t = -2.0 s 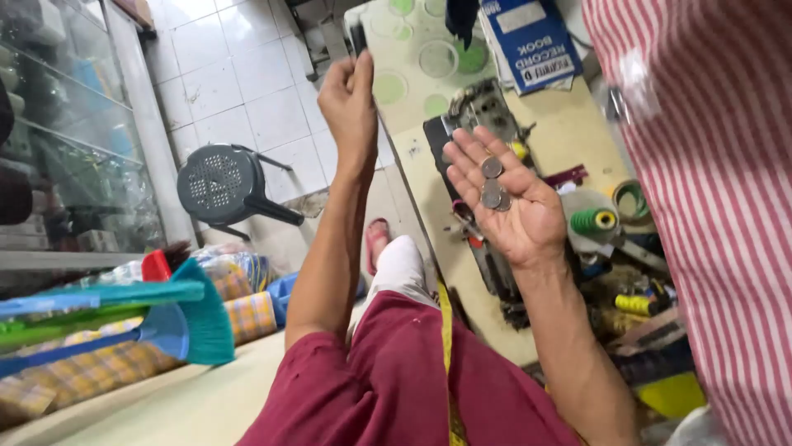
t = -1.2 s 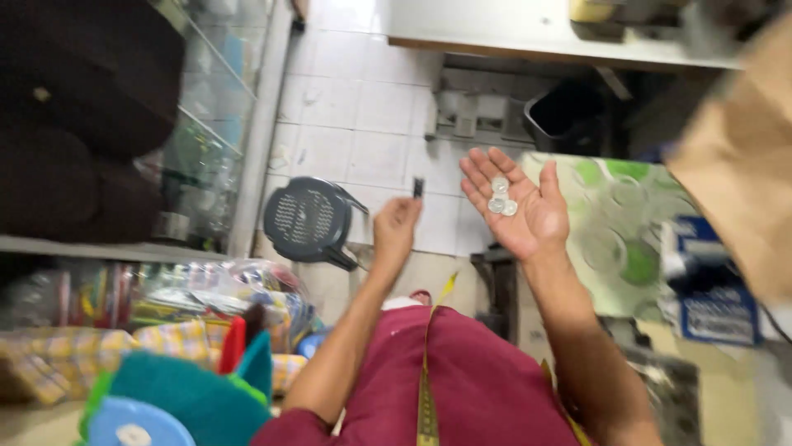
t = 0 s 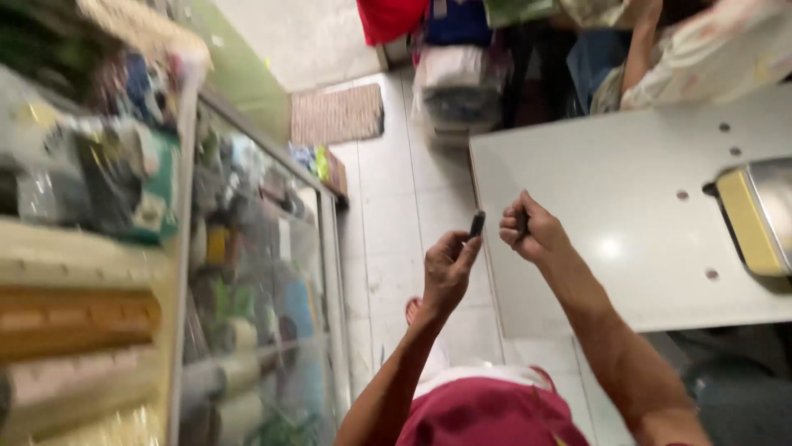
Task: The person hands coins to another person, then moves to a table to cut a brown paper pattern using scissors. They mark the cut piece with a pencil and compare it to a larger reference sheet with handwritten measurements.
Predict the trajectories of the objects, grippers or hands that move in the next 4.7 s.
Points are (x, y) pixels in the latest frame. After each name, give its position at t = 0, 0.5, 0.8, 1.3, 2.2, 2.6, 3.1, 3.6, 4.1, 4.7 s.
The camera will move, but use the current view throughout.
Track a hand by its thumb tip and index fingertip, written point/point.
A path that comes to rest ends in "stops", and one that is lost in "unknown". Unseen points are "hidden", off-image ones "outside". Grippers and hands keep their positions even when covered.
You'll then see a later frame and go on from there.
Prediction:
silver coins: (559, 217) (466, 41) outside hidden hidden hidden hidden hidden hidden hidden
small black stick-shaped item: (476, 224) (452, 66) outside outside outside outside hidden hidden hidden hidden
left hand: (477, 239)/(479, 242) (456, 68)/(451, 77) outside outside outside outside outside (487, 75)/(487, 86) (550, 352)/(532, 334) outside
right hand: (523, 190)/(515, 207) (458, 41)/(456, 55) outside outside outside outside outside (483, 134)/(477, 139) (553, 370)/(534, 357) outside

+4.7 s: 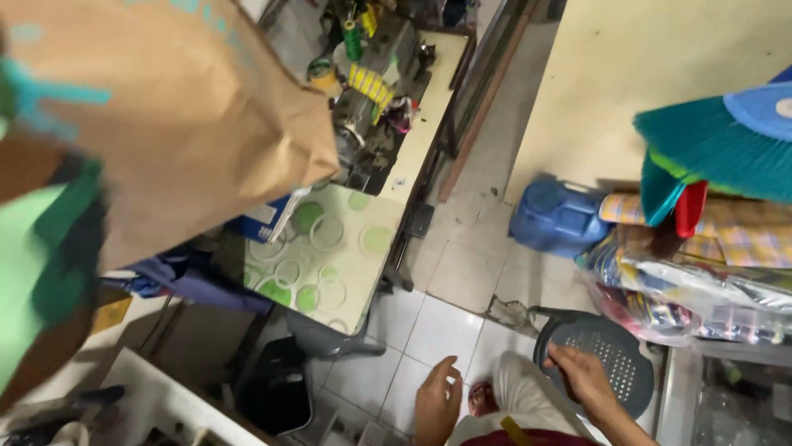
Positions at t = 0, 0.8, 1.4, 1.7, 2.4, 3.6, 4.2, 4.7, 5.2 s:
left hand: (458, 378)/(457, 360) (439, 116)/(438, 109) (435, 39)/(435, 44) (445, 11)/(446, 13) outside outside outside outside outside
right hand: (550, 345)/(547, 368) (470, 87)/(488, 94) (530, 60)/(533, 71) (572, 74)/(580, 86) outside unknown

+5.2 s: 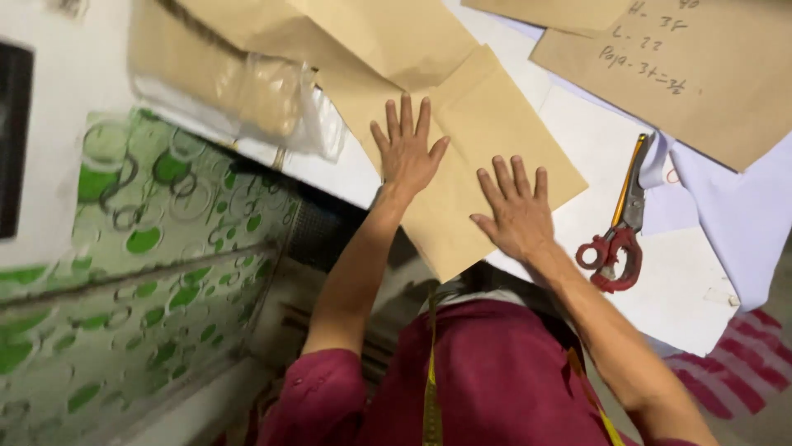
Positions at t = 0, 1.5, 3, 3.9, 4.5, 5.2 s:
brown paper pattern piece: (476, 161) (506, 146) (471, 162) (475, 160) stops
left hand: (446, 140)/(425, 104) (477, 180)/(464, 156) (417, 171)/(413, 171) (416, 168)/(405, 192) (422, 171)/(402, 188) (424, 172)/(397, 189)
right hand: (471, 215)/(479, 173) (510, 234)/(524, 200) (511, 167)/(514, 151) (556, 181)/(562, 185) (559, 180)/(565, 183) (558, 178)/(565, 179)

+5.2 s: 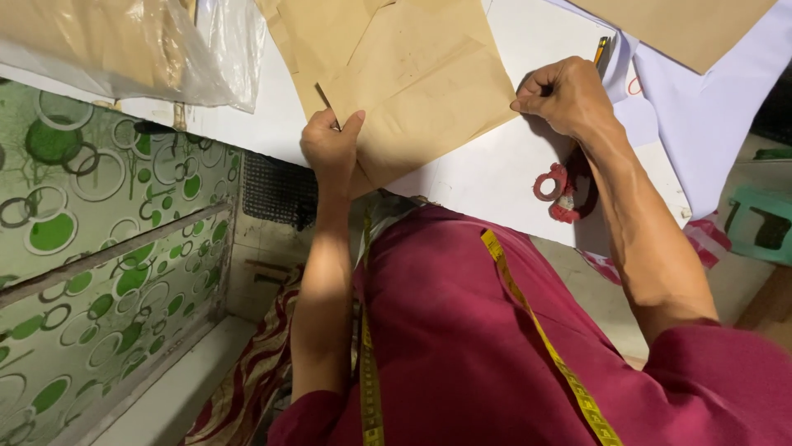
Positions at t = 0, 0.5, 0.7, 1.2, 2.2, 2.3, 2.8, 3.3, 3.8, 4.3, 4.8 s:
brown paper pattern piece: (421, 89) (421, 88) (421, 93) (417, 94) (416, 82) (410, 80) (409, 73) (423, 74) stops
left hand: (359, 115)/(329, 141) (361, 116)/(329, 143) (360, 117)/(332, 143) (361, 119)/(336, 142) (362, 116)/(334, 125) (361, 117)/(322, 95) (450, 123)/(396, 82) (448, 118)/(405, 78) (483, 140)/(462, 92) (476, 136)/(476, 105) (476, 137)/(477, 106)
right hand: (514, 106)/(522, 106) (516, 107)/(521, 106) (516, 107)/(522, 107) (508, 109)/(495, 112) (497, 124)/(491, 119) (494, 126)/(488, 118) (499, 159)/(490, 125) (497, 167)/(489, 132) (495, 161)/(485, 137) (518, 139)/(512, 127) (516, 105)/(522, 117)

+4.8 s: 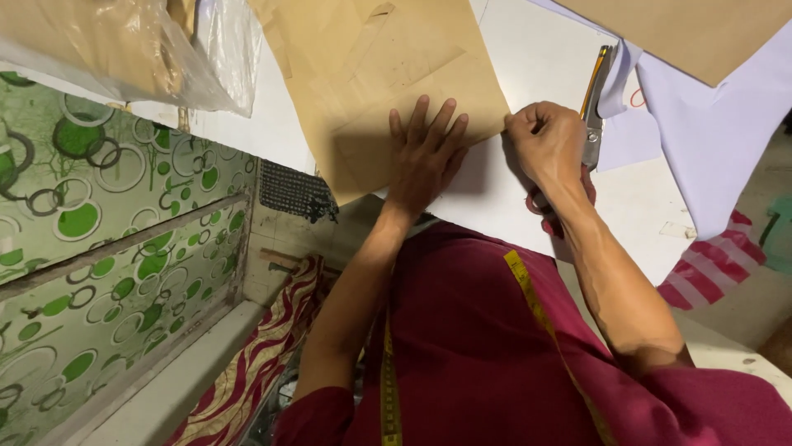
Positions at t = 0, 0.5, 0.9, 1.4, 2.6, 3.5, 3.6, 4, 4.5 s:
brown paper pattern piece: (415, 84) (414, 83) (415, 83) (398, 91) (398, 89) (402, 91) (400, 92) (403, 89) (408, 92)
left hand: (468, 146)/(468, 116) (467, 148)/(468, 118) (467, 149)/(467, 120) (458, 133)/(454, 108) (430, 100)/(408, 56) (384, 135)/(391, 80) (386, 136)/(392, 78) (388, 138)/(390, 66) (393, 143)/(394, 65)
right hand: (510, 114)/(517, 127) (513, 122)/(515, 131) (511, 122)/(516, 131) (498, 126)/(491, 111) (489, 136)/(453, 120) (459, 129)/(449, 118) (442, 134)/(438, 126) (438, 148)/(428, 142) (432, 155)/(426, 145)

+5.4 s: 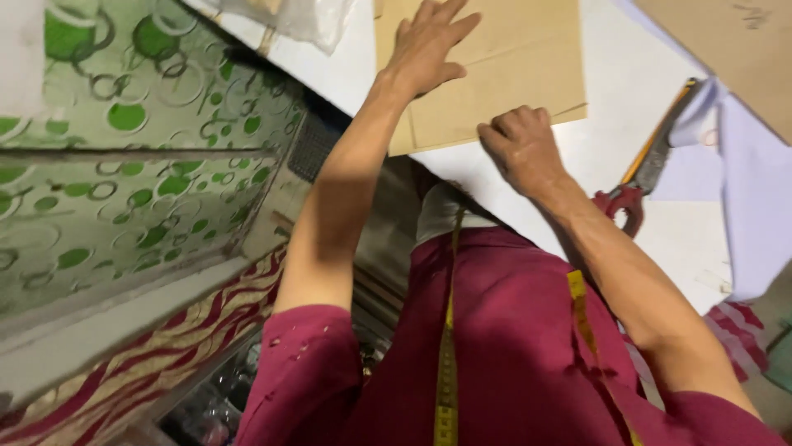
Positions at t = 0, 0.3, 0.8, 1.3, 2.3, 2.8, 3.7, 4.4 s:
left hand: (461, 74)/(477, 16) (454, 79)/(474, 15) (455, 75)/(478, 13) (470, 70)/(478, 17) (515, 111)/(497, 66) (521, 109)/(496, 62) (524, 107)/(503, 59) (520, 131)/(513, 96)
right hand: (491, 134)/(482, 130) (497, 136)/(477, 130) (494, 136)/(477, 131) (499, 137)/(487, 129) (505, 170)/(513, 127) (506, 171)/(523, 130) (512, 167)/(528, 128) (515, 168)/(531, 133)

